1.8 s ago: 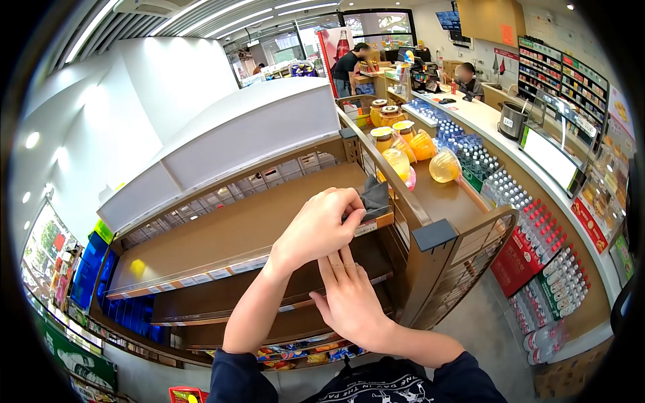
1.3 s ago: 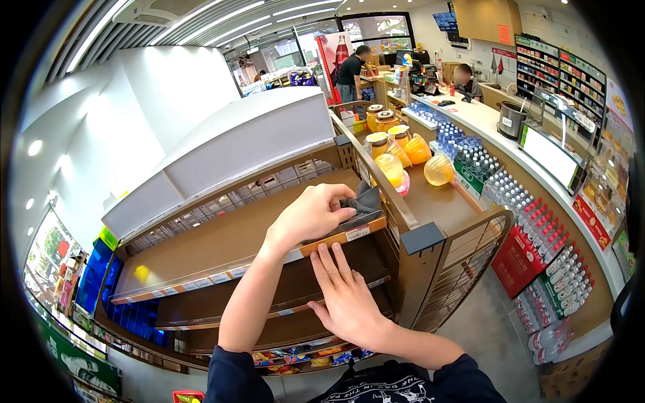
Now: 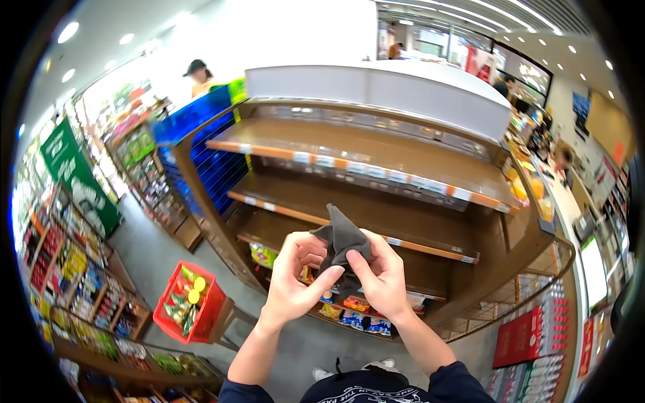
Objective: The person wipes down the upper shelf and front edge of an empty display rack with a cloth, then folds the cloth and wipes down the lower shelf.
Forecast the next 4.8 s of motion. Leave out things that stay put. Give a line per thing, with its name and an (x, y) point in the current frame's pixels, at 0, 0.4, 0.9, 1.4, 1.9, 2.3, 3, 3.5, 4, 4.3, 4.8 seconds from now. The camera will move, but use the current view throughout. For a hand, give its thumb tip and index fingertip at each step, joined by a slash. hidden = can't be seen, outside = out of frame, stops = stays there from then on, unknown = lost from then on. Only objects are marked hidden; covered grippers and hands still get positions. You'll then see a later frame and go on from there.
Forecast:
dark gray cloth: (344, 242) (261, 264) (261, 197) (247, 159) (230, 121) (224, 130) (222, 130) (223, 130) (231, 130) (236, 129) (245, 130)
left hand: (354, 269)/(341, 241) (251, 251)/(250, 240) (247, 220)/(259, 205) (226, 177)/(224, 164) (232, 146)/(207, 141) (238, 141)/(208, 142) (244, 136)/(208, 141) (241, 148)/(209, 139) (240, 152)/(209, 139) (250, 153)/(217, 137) (251, 154)/(221, 138)
right hand: (362, 256)/(365, 229) (264, 264)/(263, 252) (271, 189)/(261, 177) (251, 159)/(252, 145) (217, 117)/(229, 109) (212, 138)/(223, 123) (220, 140)/(216, 123) (221, 139)/(218, 124) (230, 139)/(227, 124) (235, 140)/(232, 125) (243, 141)/(242, 126)

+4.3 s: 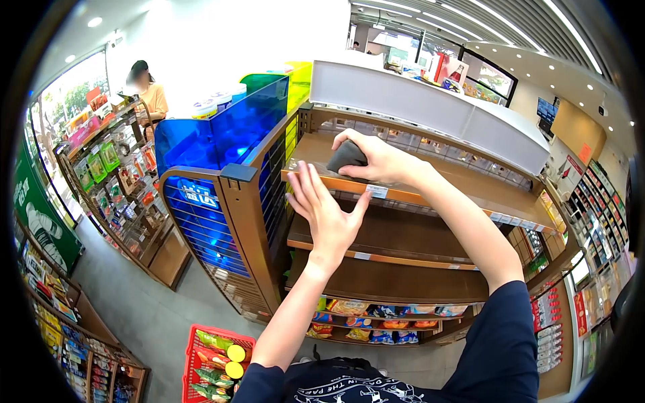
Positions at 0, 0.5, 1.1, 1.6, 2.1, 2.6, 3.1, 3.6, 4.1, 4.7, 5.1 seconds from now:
dark gray cloth: (347, 157) (366, 161) (392, 166) (414, 172) (432, 178) (442, 180) (454, 183) (455, 183) (458, 185) (472, 189) (475, 190)
left hand: (365, 194)/(306, 166) (367, 196)/(314, 167) (375, 203)/(353, 177) (380, 203)/(373, 180) (368, 204)/(365, 183) (363, 204)/(363, 182) (365, 206)/(365, 182) (415, 213)/(419, 191) (447, 216)/(454, 203) (450, 214)/(455, 205) (456, 219)/(466, 207)
right hand: (344, 173)/(337, 149) (361, 177)/(357, 152) (386, 182)/(383, 158) (407, 187)/(405, 163) (425, 193)/(422, 170) (436, 194)/(433, 172) (448, 196)/(446, 175) (450, 198)/(448, 175) (454, 198)/(451, 178) (468, 200)/(466, 181) (471, 201)/(469, 183)

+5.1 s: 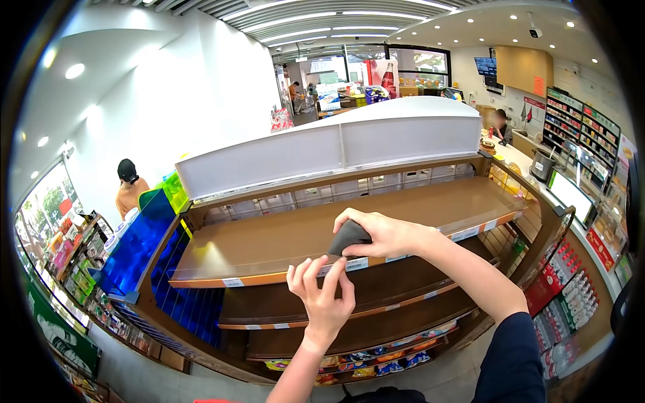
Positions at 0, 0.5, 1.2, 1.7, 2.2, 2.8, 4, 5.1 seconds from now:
dark gray cloth: (350, 237) (358, 236) (368, 233) (370, 233) (378, 229) (388, 229) (413, 221) (422, 219)
left hand: (342, 275)/(343, 263) (347, 275)/(351, 264) (346, 274)/(351, 263) (347, 273)/(351, 263) (386, 270)/(389, 252) (385, 266)/(389, 254) (411, 265)/(415, 246) (429, 232)/(423, 215)
right hand: (346, 253)/(340, 231) (355, 253)/(350, 230) (364, 252)/(360, 230) (367, 249)/(364, 228) (376, 246)/(371, 225) (385, 244)/(383, 223) (417, 237)/(412, 219) (428, 232)/(424, 221)

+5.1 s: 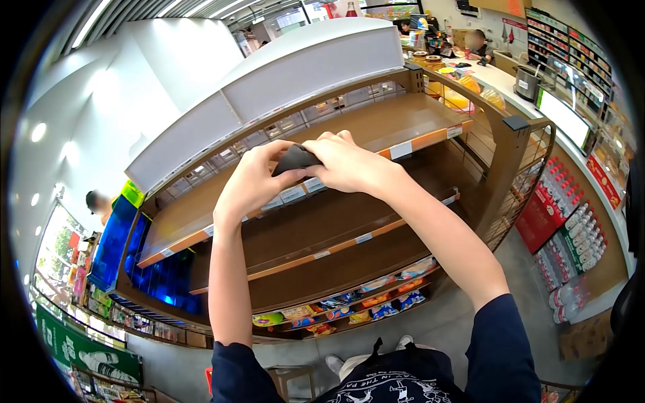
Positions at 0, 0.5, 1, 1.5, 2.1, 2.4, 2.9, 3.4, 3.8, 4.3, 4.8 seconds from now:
dark gray cloth: (296, 160) (303, 161) (322, 153) (333, 149) (330, 149) (331, 149) (341, 144) (351, 141) (365, 135) (384, 128) (396, 124)
left hand: (302, 173)/(297, 155) (301, 174)/(300, 166) (319, 167)/(315, 160) (328, 165)/(330, 153) (329, 164)/(327, 155) (327, 165)/(325, 156) (340, 160)/(336, 151) (351, 156)/(348, 147) (363, 151)/(358, 143) (382, 141)/(374, 136) (392, 137)/(385, 130)
right hand: (308, 173)/(309, 160) (392, 164)/(389, 134) (390, 163)/(387, 139) (382, 174)/(376, 152) (373, 185)/(367, 153) (376, 188)/(370, 150) (378, 191)/(369, 155) (403, 179)/(407, 137) (405, 179)/(407, 139) (409, 182)/(413, 138) (426, 168)/(438, 131)

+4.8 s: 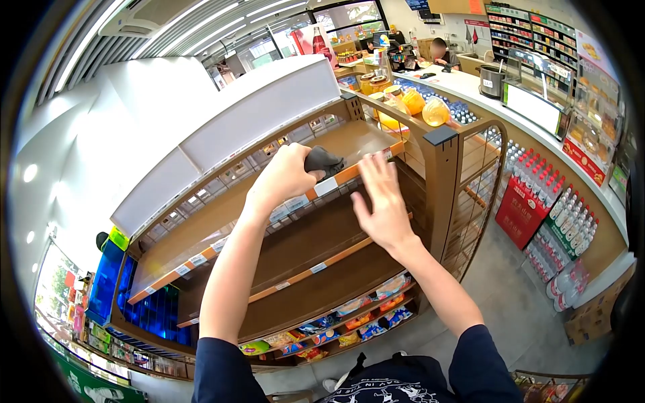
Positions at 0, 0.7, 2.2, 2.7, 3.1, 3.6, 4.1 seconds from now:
dark gray cloth: (321, 161) (332, 159) (384, 132) (371, 123) (342, 167) (306, 269) (243, 307)
left hand: (317, 174)/(313, 168) (323, 167)/(320, 161) (378, 144)/(373, 137) (371, 119)/(366, 113) (340, 190)/(329, 167) (316, 286)/(296, 264) (242, 310)/(238, 297)

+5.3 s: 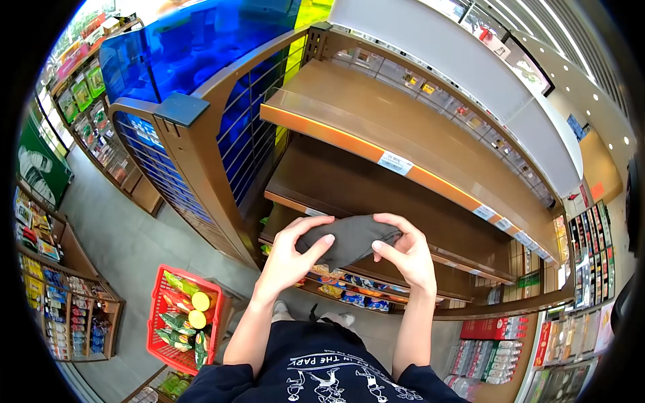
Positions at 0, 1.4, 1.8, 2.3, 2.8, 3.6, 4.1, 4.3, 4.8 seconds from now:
dark gray cloth: (348, 239) (368, 198) (345, 190) (305, 173) (295, 154) (332, 182) (318, 149) (328, 155) (367, 193)
left hand: (331, 239)/(332, 222) (351, 155)/(347, 155) (315, 216)/(309, 197) (318, 226)/(309, 199) (311, 222)/(309, 201) stops
right hand: (371, 245)/(372, 219) (395, 168)/(399, 164) (350, 198)/(353, 178) (303, 199)/(296, 177) (288, 164)/(293, 146) (324, 204)/(328, 180) (300, 155)/(314, 141) (315, 159)/(334, 148) (342, 204)/(360, 189)

